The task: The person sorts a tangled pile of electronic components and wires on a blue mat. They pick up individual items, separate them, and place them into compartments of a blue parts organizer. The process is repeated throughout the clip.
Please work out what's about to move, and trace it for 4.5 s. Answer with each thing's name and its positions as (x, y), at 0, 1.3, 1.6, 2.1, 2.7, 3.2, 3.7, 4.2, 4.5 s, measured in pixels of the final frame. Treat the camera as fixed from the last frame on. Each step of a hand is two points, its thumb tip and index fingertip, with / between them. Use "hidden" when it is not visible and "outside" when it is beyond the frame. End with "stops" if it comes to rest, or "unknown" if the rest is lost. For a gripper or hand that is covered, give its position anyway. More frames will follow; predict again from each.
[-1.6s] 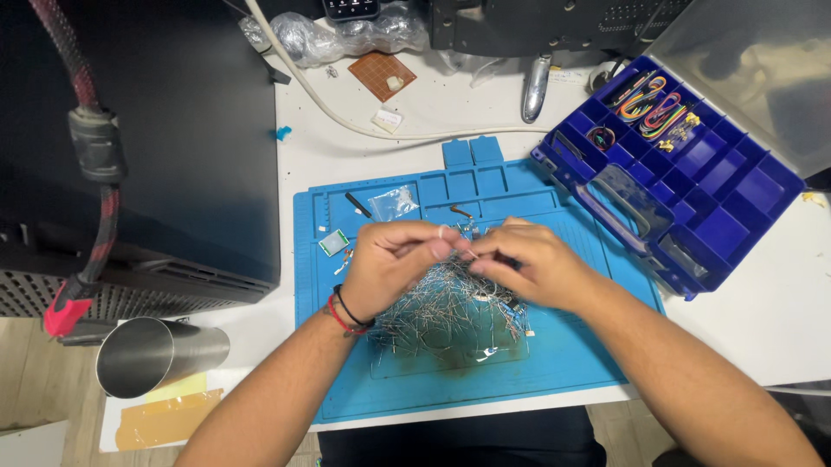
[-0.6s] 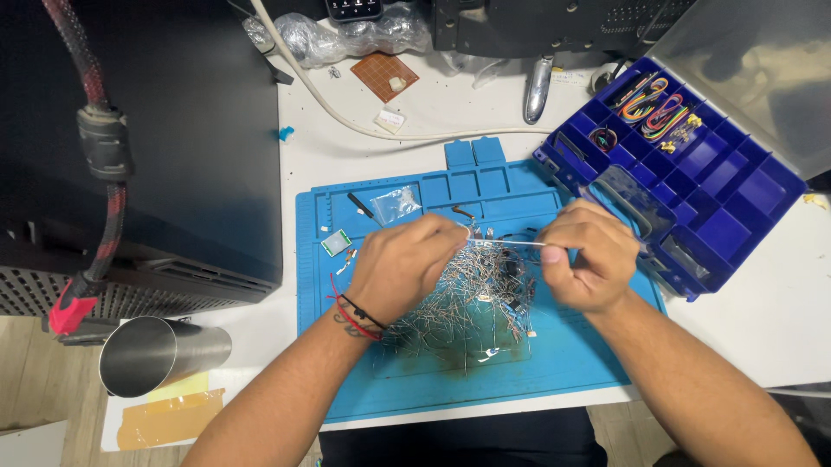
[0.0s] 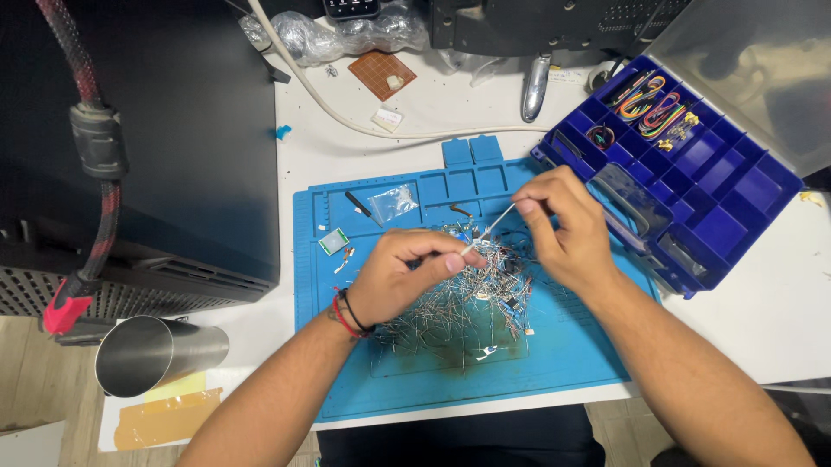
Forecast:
white wire: (488, 230) (475, 251) (476, 246) (482, 260) (480, 244) (477, 247) (495, 242) hidden hidden
left hand: (460, 256)/(477, 259) (465, 257)/(482, 253) (462, 255)/(481, 249) (470, 267)/(488, 266) (457, 253)/(483, 243) (460, 254)/(479, 246) (469, 249)/(480, 247) (468, 256)/(475, 247) (461, 251)/(468, 242)
right hand: (518, 195)/(512, 197) (481, 243)/(476, 244) (483, 244)/(481, 244) (482, 243)/(479, 244) (474, 249)/(468, 229) (472, 250)/(467, 240) (486, 242)/(483, 229) (602, 135)/(607, 122) (607, 134)/(601, 136)

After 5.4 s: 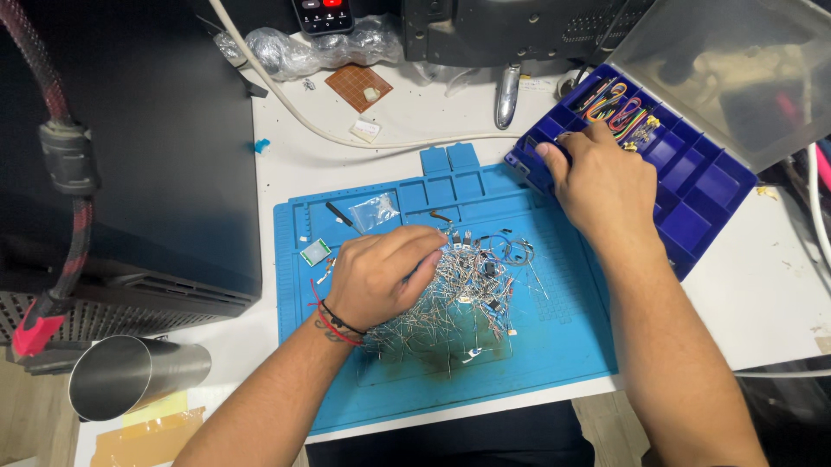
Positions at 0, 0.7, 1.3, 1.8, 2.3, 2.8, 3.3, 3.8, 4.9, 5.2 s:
blue wire: (493, 245) (493, 245) (495, 251) (469, 254) (459, 261) (441, 240) (466, 258) (462, 252) (470, 244) (472, 247)
left hand: (437, 251)/(446, 243) (443, 262)/(456, 248) (451, 265)/(459, 243) (465, 270)/(471, 264) (464, 275)/(472, 260) (439, 247)/(448, 226) (466, 272)/(481, 259) (454, 260)/(467, 248) (460, 256)/(465, 241) (462, 261)/(469, 253)
right hand: (544, 147)/(563, 144) (537, 174)/(542, 163) (499, 256)/(498, 255) (478, 246)/(474, 241) (476, 266)/(479, 260) (465, 273)/(453, 274) (471, 266)/(470, 259) (470, 255)/(464, 240) (487, 244)/(483, 224) (489, 233)/(480, 228)

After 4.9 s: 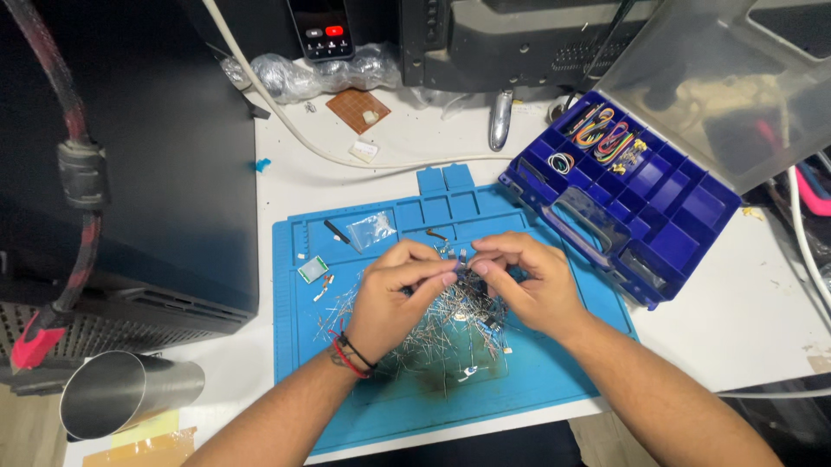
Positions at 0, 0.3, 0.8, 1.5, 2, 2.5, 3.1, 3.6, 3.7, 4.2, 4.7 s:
blue wire: (462, 263) (464, 266) (455, 264) (455, 271) (455, 274) (458, 277) hidden hidden hidden hidden (549, 170)
left hand: (453, 275)/(458, 261) (456, 280)/(462, 272) (452, 273)/(455, 265) (451, 279)/(454, 281) (450, 281)/(455, 285) (457, 286)/(454, 266) (445, 288)/(451, 275) (442, 287)/(452, 279) (442, 288)/(451, 279) (437, 282)/(444, 264) (383, 244)/(376, 228)
right hand: (480, 263)/(476, 244) (482, 253)/(473, 248) (464, 264)/(458, 254) (464, 287)/(456, 264) (466, 283)/(460, 271) (474, 280)/(466, 272) (565, 158)/(566, 160) (560, 162)/(563, 159) (561, 160)/(563, 161) (565, 170)/(556, 169) (455, 264)/(446, 258)

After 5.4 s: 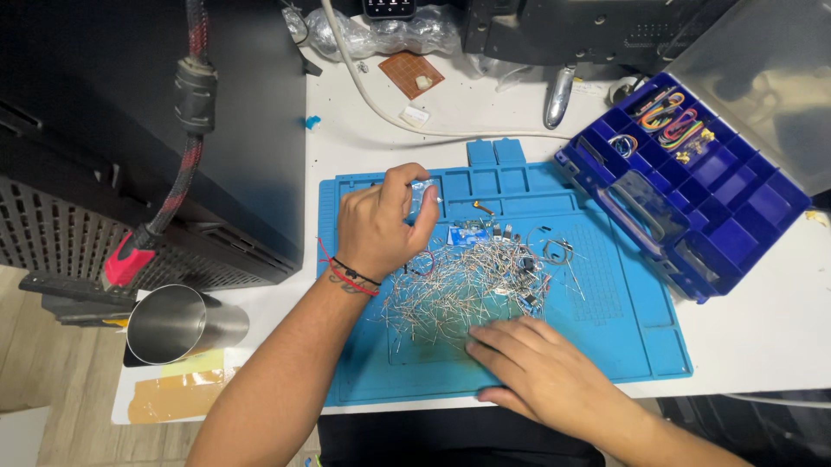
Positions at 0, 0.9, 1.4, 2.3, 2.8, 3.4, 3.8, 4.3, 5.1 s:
left hand: (429, 192)/(421, 179) (436, 199)/(432, 187) (449, 212)/(446, 201) (450, 216)/(450, 208) (455, 220)/(456, 209) (461, 225)/(462, 215) (464, 227)/(465, 220) (516, 309)/(501, 275) (493, 269)/(484, 265)
right hand: (476, 401)/(471, 352) (432, 416)/(425, 341) (472, 392)/(477, 325) (496, 392)/(505, 329) (474, 391)/(486, 322) (523, 354)/(521, 356) (525, 347)/(519, 354) (520, 297)/(530, 296) (792, 225)/(801, 225)

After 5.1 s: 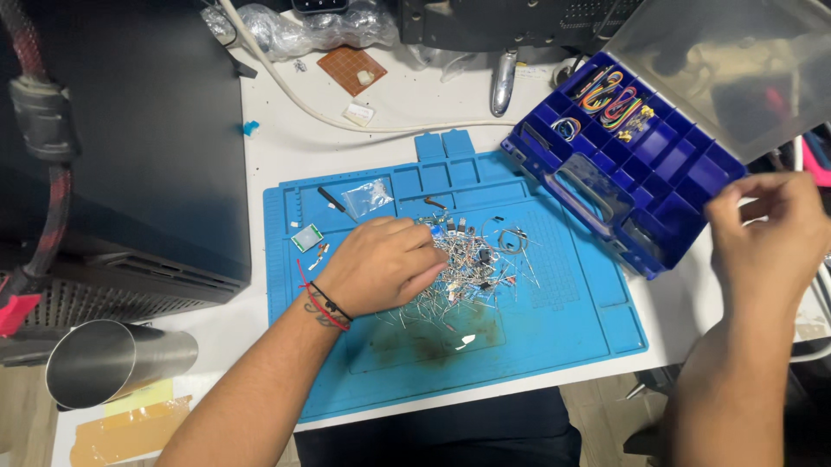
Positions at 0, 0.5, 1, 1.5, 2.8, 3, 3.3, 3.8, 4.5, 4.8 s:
small narrow circuit board: (430, 221) (430, 221) (430, 221) (428, 218) (541, 134) (537, 137) stops
left hand: (443, 265)/(436, 262) (428, 253)/(405, 261) (344, 189)/(328, 195) (399, 223)/(391, 215) (425, 237)/(427, 214) (425, 239)/(427, 219) (423, 239)/(426, 220) (415, 231)/(414, 217) (373, 249)/(362, 244) (374, 253)/(363, 253)
right hand: (726, 195)/(734, 194) (731, 165)/(733, 157) (456, 214)/(455, 203) (445, 222)/(447, 209) (563, 147)/(568, 138) (558, 149)/(563, 140) (554, 153)/(560, 150) (552, 156)/(557, 148) (496, 190)/(501, 189) (475, 204)/(479, 204)

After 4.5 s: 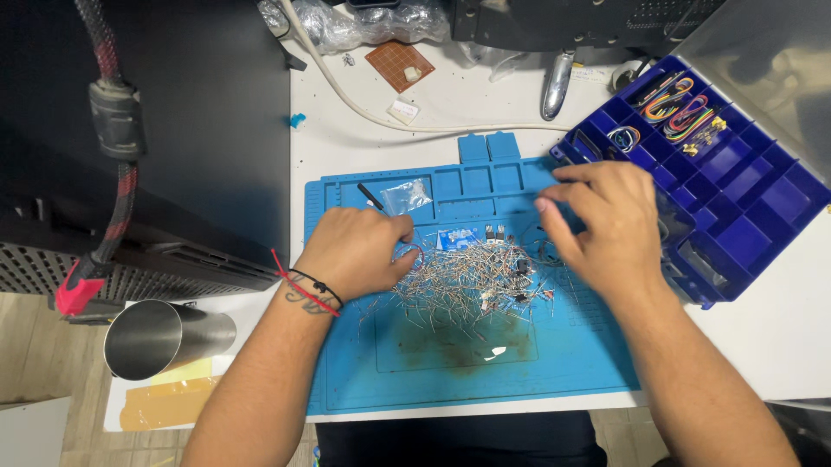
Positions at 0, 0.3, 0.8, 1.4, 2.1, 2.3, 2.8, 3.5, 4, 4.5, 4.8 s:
red wire: (415, 254) (420, 256) (451, 243) (508, 240) (489, 236) (473, 230) (500, 234) (488, 235) (493, 238) stops
left hand: (409, 250)/(399, 242) (410, 253)/(399, 253) (454, 236)/(452, 240) (490, 263)/(498, 257) (482, 249)/(492, 240) (468, 231)/(475, 218) (480, 248)/(495, 239) (482, 242)/(497, 232) (483, 244)/(497, 235) (482, 246)/(496, 238) (484, 249)/(500, 245)
right hand: (544, 198)/(549, 198) (520, 213)/(524, 213) (497, 243)/(496, 223) (523, 220)/(522, 216) (504, 227)/(503, 227) (482, 252)/(482, 252) (515, 231)/(510, 227) (489, 255)/(491, 240) (495, 243)/(496, 229) (492, 245)/(493, 232) (492, 246)/(493, 239)

